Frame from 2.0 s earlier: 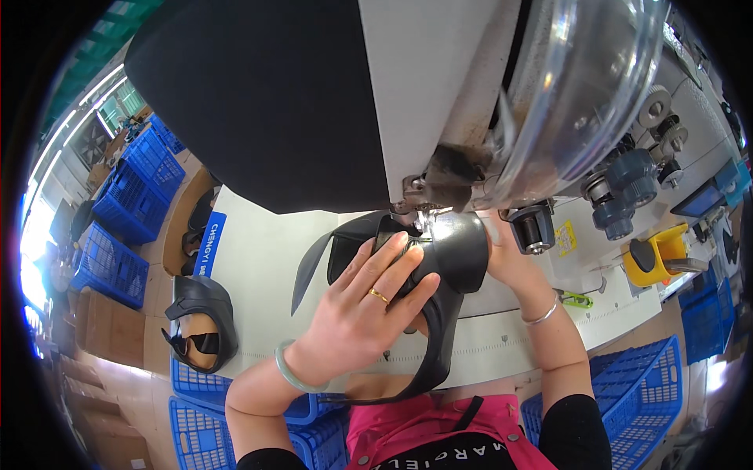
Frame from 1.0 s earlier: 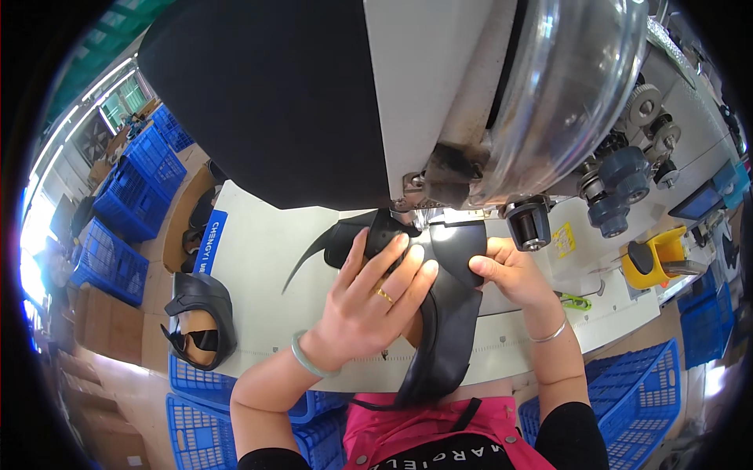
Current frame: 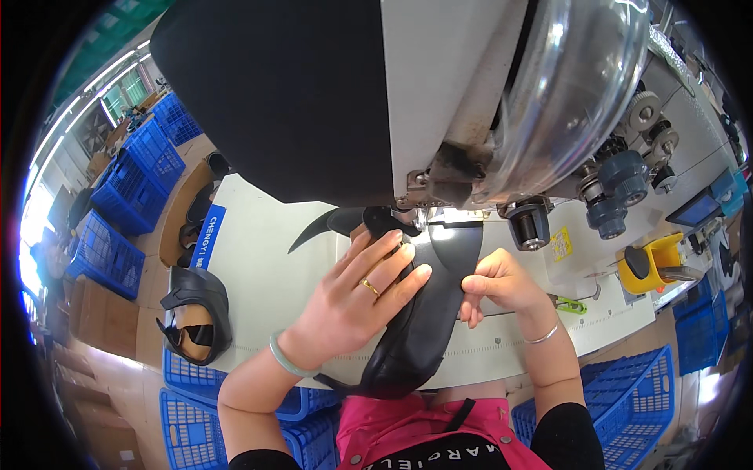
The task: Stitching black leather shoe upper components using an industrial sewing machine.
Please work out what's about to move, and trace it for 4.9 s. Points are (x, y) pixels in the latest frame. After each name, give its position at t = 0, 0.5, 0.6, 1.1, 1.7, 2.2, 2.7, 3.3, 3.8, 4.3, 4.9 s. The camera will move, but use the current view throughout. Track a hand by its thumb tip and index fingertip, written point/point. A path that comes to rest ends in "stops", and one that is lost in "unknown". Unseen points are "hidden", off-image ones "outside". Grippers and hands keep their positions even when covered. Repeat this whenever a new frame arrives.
black leather shoe upper: (426, 296) (396, 288) (394, 279) (361, 253) (347, 233) (335, 217) (380, 237) (354, 342) (404, 357) (428, 372) (424, 391)
left hand: (393, 293)/(419, 269) (374, 260)/(410, 238) (362, 259)/(402, 236) (407, 275)/(421, 259) (398, 259)/(411, 240) (388, 239)/(401, 229) (392, 203)/(401, 174) (296, 385)/(285, 386) (329, 291)/(348, 280) (387, 289)/(401, 296) (404, 322)/(411, 291)
right hand: (465, 283)/(464, 303) (450, 270)/(446, 295) (443, 268)/(435, 292) (470, 258)/(459, 244) (454, 261)/(446, 235) (460, 259)/(459, 238) (487, 249)/(486, 213) (421, 311)/(407, 310) (445, 331)/(456, 320) (412, 339)/(407, 350) (412, 343)/(399, 359)

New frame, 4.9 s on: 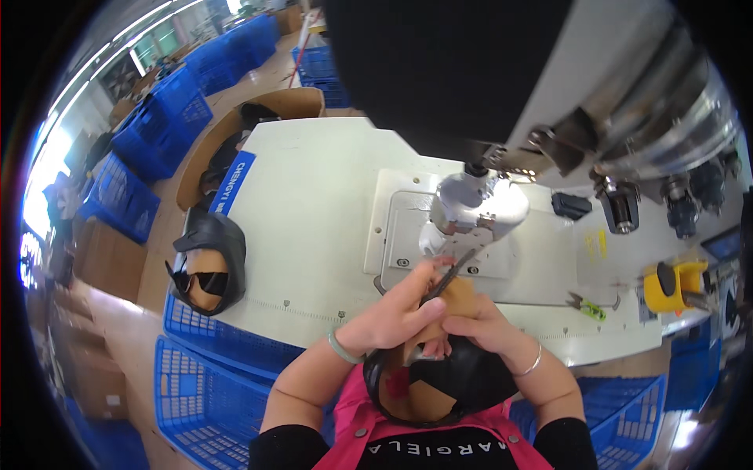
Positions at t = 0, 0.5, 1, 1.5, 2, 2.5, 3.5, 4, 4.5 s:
black leather shoe upper: (447, 370) (430, 365) (492, 264) (493, 256) (494, 256) (495, 255) (480, 241) (489, 248) (492, 247)
left hand: (440, 294)/(448, 264) (383, 348)/(389, 324) (462, 264)/(480, 238) (459, 287)/(486, 239) (464, 280)/(481, 237) (466, 275)/(481, 235) (451, 269)/(460, 265) (438, 257)/(478, 233) (445, 238)/(479, 221)
right hand: (445, 318)/(427, 332) (447, 314)/(460, 311) (508, 218)/(526, 231) (503, 219)/(516, 231) (507, 213)/(513, 221) (509, 208)/(515, 222) (528, 234)/(533, 239) (515, 236)/(513, 233) (517, 226)/(513, 225)

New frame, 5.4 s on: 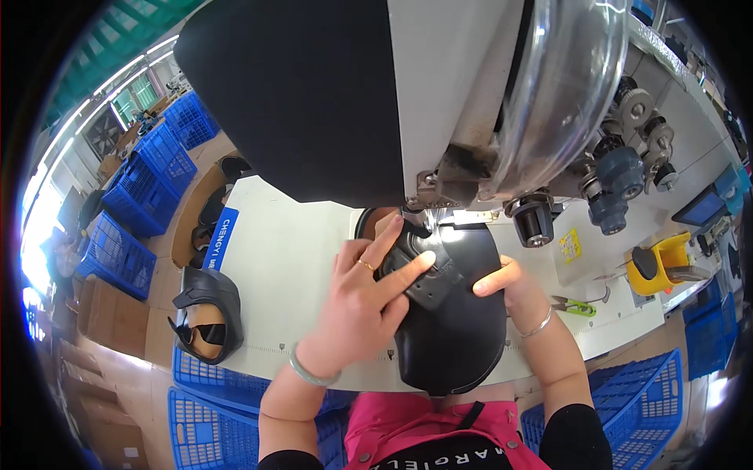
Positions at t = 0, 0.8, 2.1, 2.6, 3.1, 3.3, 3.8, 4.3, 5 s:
black leather shoe upper: (441, 296) (435, 304) (407, 287) (412, 287) (454, 279) (457, 276) (458, 274) (457, 272) (456, 265)
left hand: (398, 296)/(426, 261) (419, 293)/(429, 273) (408, 236)/(413, 227) (406, 235)/(410, 228) (421, 268)/(430, 244) (432, 275)/(433, 249) (434, 273)/(435, 251) (420, 275)/(425, 251) (426, 268)/(425, 247)
right hand: (477, 292)/(440, 261) (467, 303)/(435, 267) (446, 267)/(424, 253) (468, 254)/(452, 240) (506, 233)/(506, 214) (504, 232)/(502, 218) (500, 232)/(501, 217) (500, 230)/(501, 216) (532, 251)/(514, 237)

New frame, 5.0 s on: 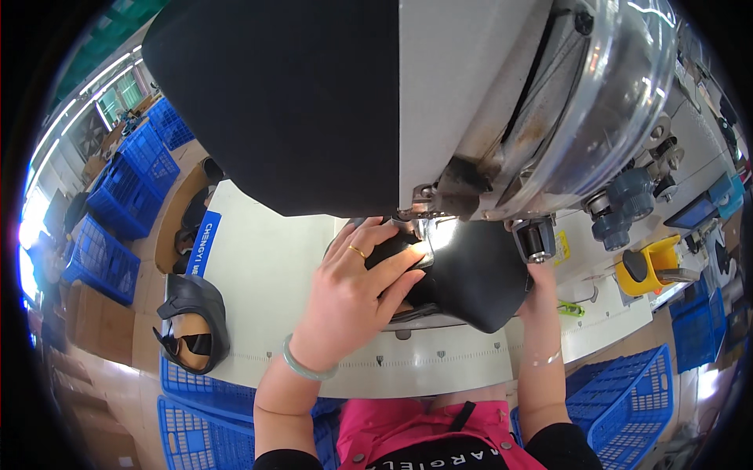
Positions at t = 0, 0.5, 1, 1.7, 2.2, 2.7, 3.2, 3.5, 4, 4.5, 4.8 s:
black leather shoe upper: (447, 270) (445, 278) (448, 279) (428, 266) (436, 269) (439, 269) (449, 267) (455, 280) (429, 320) (293, 302) (286, 300)
silver metal bobbin cover: hidden hidden hidden hidden hidden hidden hidden hidden hidden (461, 240) (481, 246)
left hand: (417, 275)/(415, 253) (399, 315)/(432, 269) (412, 317)/(443, 264) (396, 293)/(415, 249) (411, 311)/(445, 270) (407, 300)/(439, 261) (414, 298)/(440, 259) (417, 323)/(438, 287) (410, 398)/(401, 334) (280, 311)/(254, 266) (417, 265)/(401, 208)
right hand: (524, 255)/(505, 240) (529, 197)/(521, 190) (523, 192)/(522, 187) (454, 305)/(428, 306) (477, 282)/(455, 238) (475, 276)/(457, 239) (484, 283)/(465, 236) (508, 267)/(481, 247) (452, 375)/(450, 355) (473, 222)/(454, 203) (510, 257)/(492, 245)

